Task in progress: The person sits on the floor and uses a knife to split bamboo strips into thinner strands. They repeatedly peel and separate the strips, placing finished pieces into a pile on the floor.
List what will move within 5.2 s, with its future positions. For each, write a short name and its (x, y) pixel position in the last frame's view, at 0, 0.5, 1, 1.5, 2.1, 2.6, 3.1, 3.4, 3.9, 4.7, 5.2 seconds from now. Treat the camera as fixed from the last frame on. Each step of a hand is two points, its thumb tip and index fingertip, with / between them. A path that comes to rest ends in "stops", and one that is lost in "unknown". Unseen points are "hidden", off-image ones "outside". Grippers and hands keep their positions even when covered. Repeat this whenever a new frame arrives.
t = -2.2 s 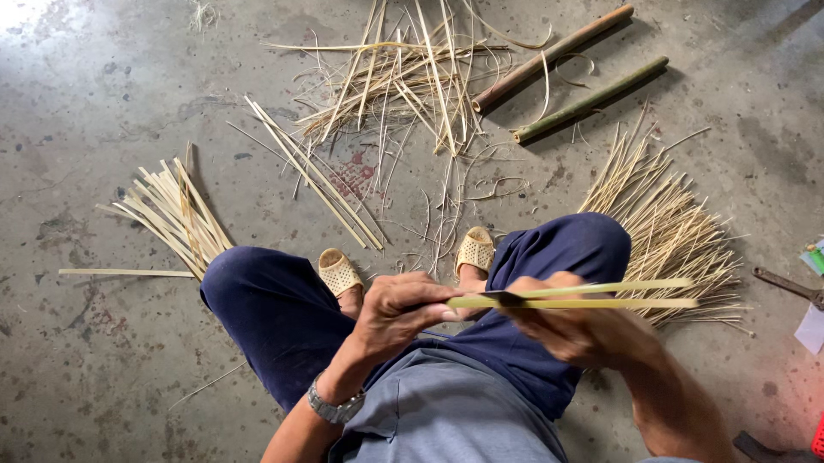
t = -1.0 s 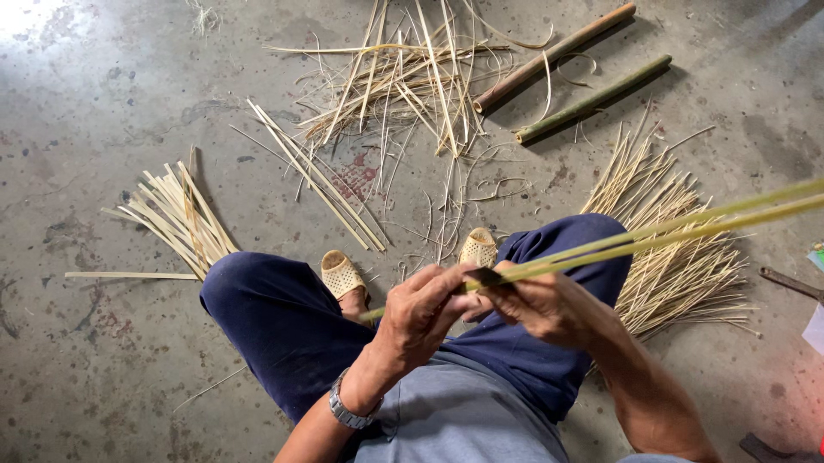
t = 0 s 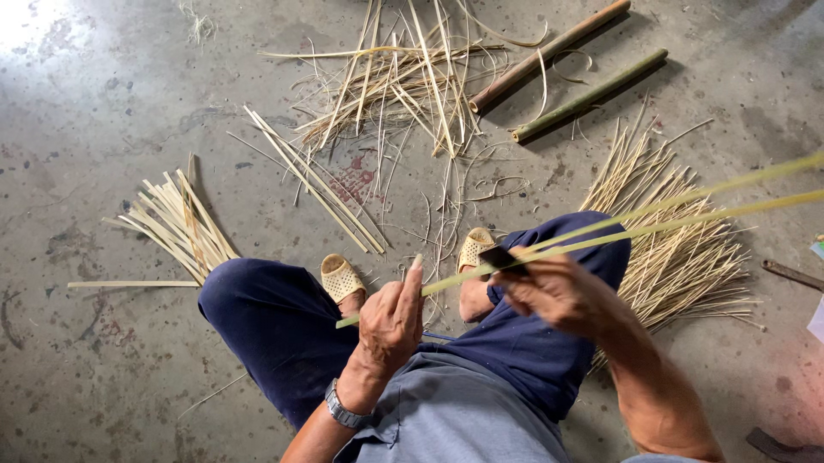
dark-bladed knife with wooden handle: (502, 260) (512, 246) (457, 272) (439, 287) (433, 301) (430, 301) (449, 345) (483, 272) (463, 273) (450, 281) (478, 328)
long green bamboo strip: (566, 243) (587, 230) (590, 226) (565, 187) (473, 207) (469, 206) (389, 181) (382, 160) (403, 182) (384, 229) (412, 254)
pale split bamboo strip: hidden hidden hidden hidden hidden hidden hidden (373, 161) (362, 154) (304, 121) hidden
left hand: (423, 290)/(417, 258) (408, 289)/(395, 259) (430, 294)/(427, 265) (415, 273)/(428, 231) (452, 255)/(456, 252) (446, 248)/(453, 244) (375, 151)/(382, 148) (382, 157)/(384, 157) (376, 170)/(379, 165) (330, 170)/(343, 165) (163, 97)/(196, 102)
right hand: (506, 284)/(488, 282) (511, 270)/(497, 274) (457, 293)/(464, 309) (456, 305)/(461, 311) (442, 319)/(464, 321) (439, 318)/(472, 324) (467, 361)/(469, 361) (457, 270)/(448, 270) (437, 267)/(436, 273) (423, 291)/(431, 301) (468, 343)/(474, 337)

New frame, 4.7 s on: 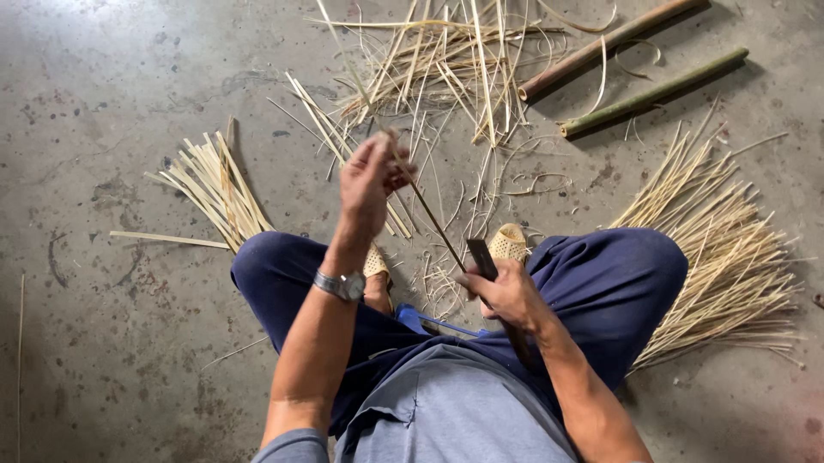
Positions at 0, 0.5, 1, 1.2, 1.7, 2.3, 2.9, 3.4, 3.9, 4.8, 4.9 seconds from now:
dark-bladed knife with wooden handle: (489, 273) (511, 324) (580, 299) (562, 325) (532, 350) (533, 361) (530, 364) (529, 368) (525, 387) (518, 358) (518, 355)
long green bamboo strip: (427, 210) (456, 242) (498, 288) (521, 313) (518, 324) (522, 332) (519, 334) (519, 335) (518, 349) (512, 330) (511, 327)
left hand: (381, 142)/(394, 138) (220, 47)/(251, 55) (487, 280)/(494, 252) (507, 322)/(517, 295) (506, 349)/(515, 321) (507, 361)/(515, 335) (508, 361)/(514, 336) (510, 363)/(514, 339) (507, 375)/(514, 350) (503, 356)/(506, 332) (505, 349)/(505, 329)
right hand: (461, 279)/(467, 290) (499, 338)/(506, 332) (566, 296)/(549, 282) (550, 336)/(541, 309) (541, 367)/(530, 338) (532, 374)/(519, 349) (535, 380)/(516, 347) (532, 380)/(515, 354) (536, 400)/(520, 364) (525, 378)/(509, 345) (523, 375)/(507, 340)

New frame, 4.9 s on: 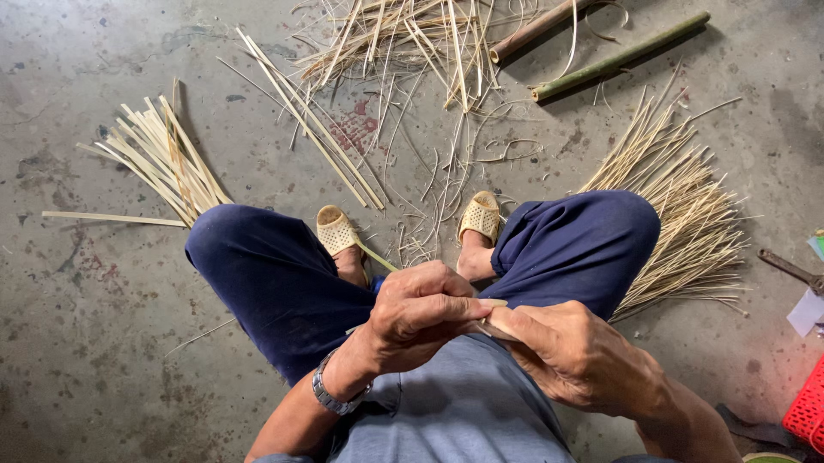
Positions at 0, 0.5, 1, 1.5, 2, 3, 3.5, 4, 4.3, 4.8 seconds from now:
dark-bladed knife with wooden handle: (498, 332) (505, 309) (515, 310) (530, 301) (523, 311) (513, 308) (537, 300) (503, 295) (525, 286) (494, 295)
long green bamboo strip: (492, 304) (493, 291) (483, 299) (494, 292) (513, 306) (582, 313) (614, 300) (596, 295) (620, 287) (606, 289)
left hand: (486, 326)/(487, 306) (487, 314)/(496, 287) (469, 309)/(476, 282) (451, 285)/(457, 256) (460, 286)/(465, 272) (469, 290)/(476, 269) (449, 287)/(455, 265) (476, 296)/(479, 276) (459, 294)/(448, 247) (470, 297)/(474, 272)
right hand: (503, 351)/(488, 317) (501, 323)/(496, 303) (502, 326)/(496, 306) (531, 315)/(524, 301) (511, 324)/(510, 319) (497, 321)/(505, 315) (527, 309)/(523, 302) (491, 312)/(492, 301) (516, 293)/(504, 284) (488, 311)/(491, 304)

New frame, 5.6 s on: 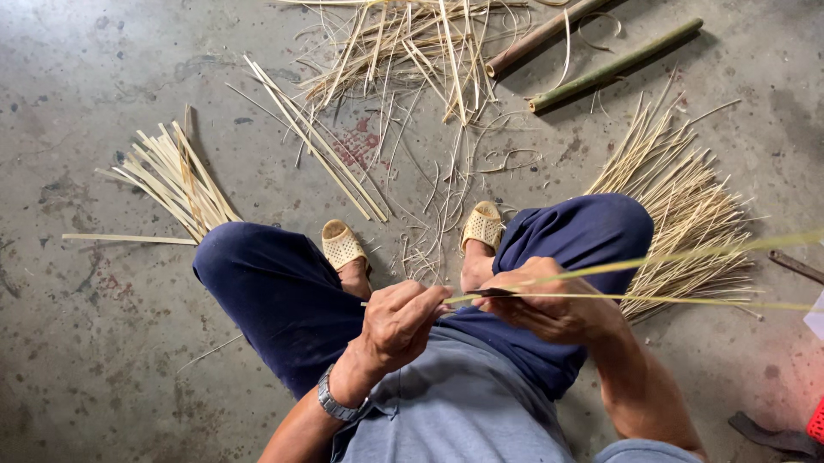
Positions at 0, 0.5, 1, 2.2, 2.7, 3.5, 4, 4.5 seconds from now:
dark-bladed knife with wooden handle: (494, 293) (501, 287) (477, 295) (490, 265) (487, 265) (665, 241) (631, 250) (516, 223)
long green bamboo strip: (599, 269) (613, 278) (629, 265) (491, 126) (470, 124) (331, 80) (427, 95) (536, 112)
thin pale bamboo strand: hidden hidden hidden (515, 121) (549, 124) (735, 123) hidden hidden
left hand: (448, 306)/(448, 287) (436, 307)/(430, 267) (448, 304)/(449, 286) (449, 275)/(451, 267) (439, 267)/(440, 264) (377, 243)/(379, 235) (417, 258)/(418, 250) (440, 260)/(444, 237)
right hand: (494, 309)/(488, 303) (493, 304)/(487, 299) (472, 312)/(474, 308) (462, 250)/(458, 249) (464, 244)/(462, 248) (652, 203)/(651, 210) (622, 217)/(607, 218) (485, 212)/(481, 212)

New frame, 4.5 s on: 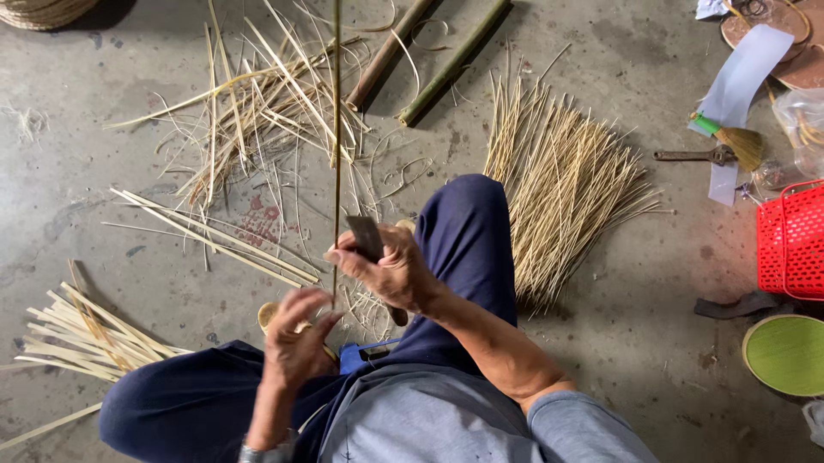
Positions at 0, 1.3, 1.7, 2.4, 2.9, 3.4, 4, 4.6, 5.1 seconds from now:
dark-bladed knife with wooden handle: (373, 255) (415, 266) (410, 321) (390, 383) (382, 397) (381, 416) (379, 375) (382, 357) (407, 342)
long green bamboo strip: (337, 154) (253, 329) (354, 344) (360, 363) (357, 370) (356, 384) (354, 358) (344, 362) (365, 351)
left hand: (339, 313)/(331, 292) (291, 307)/(276, 299) (361, 368)/(341, 349) (362, 389)/(344, 369) (356, 395)/(342, 374) (356, 406)/(335, 392) (353, 383)/(335, 369) (340, 372)/(327, 352) (344, 372)/(324, 341)
right hand: (338, 260)/(337, 260) (389, 250)/(381, 241) (405, 332)/(389, 327) (409, 383)/(368, 370) (400, 396)/(362, 378) (400, 408)/(366, 389) (399, 381)/(356, 361) (376, 370)/(358, 353) (393, 353)/(378, 345)

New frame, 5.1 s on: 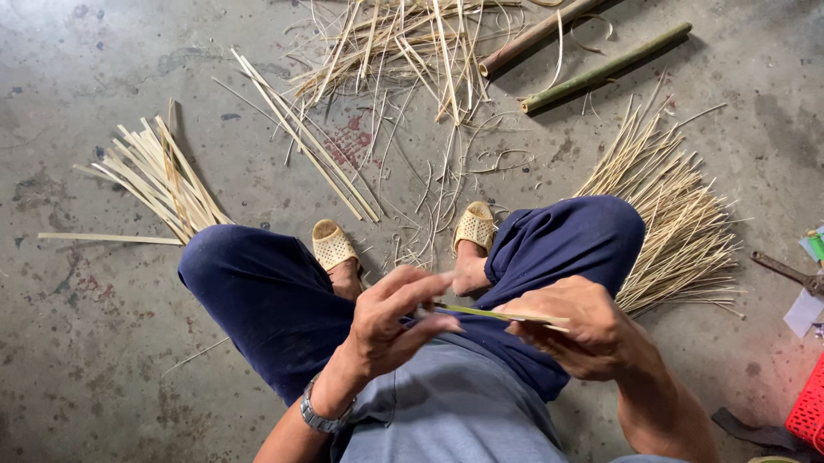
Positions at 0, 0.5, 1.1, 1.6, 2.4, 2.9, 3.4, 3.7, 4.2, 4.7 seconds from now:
dark-bladed knife with wooden handle: (534, 325) (514, 320) (538, 314) (515, 306) (514, 301) (521, 295) (503, 286) (510, 279) (529, 278) (488, 291)
long green bamboo strip: (483, 313) (507, 315) (568, 310) (592, 302) (604, 290) (616, 265) (602, 268) (615, 252) (618, 260) (636, 246)
left hand: (453, 321)/(451, 285) (481, 325)/(484, 291) (462, 317)/(463, 297) (477, 322)/(476, 287) (465, 319)/(461, 276) (449, 314)/(451, 300) (466, 308)/(465, 276) (453, 302)/(452, 285) (437, 308)/(438, 279) (460, 308)/(461, 296)
right hand: (511, 327)/(503, 314) (504, 333)/(500, 316) (526, 325)/(521, 309) (505, 322)/(503, 312) (504, 315)/(502, 303) (509, 308)/(505, 295) (500, 305)/(492, 296) (506, 300)/(499, 292) (520, 297)/(515, 288) (486, 310)/(489, 307)

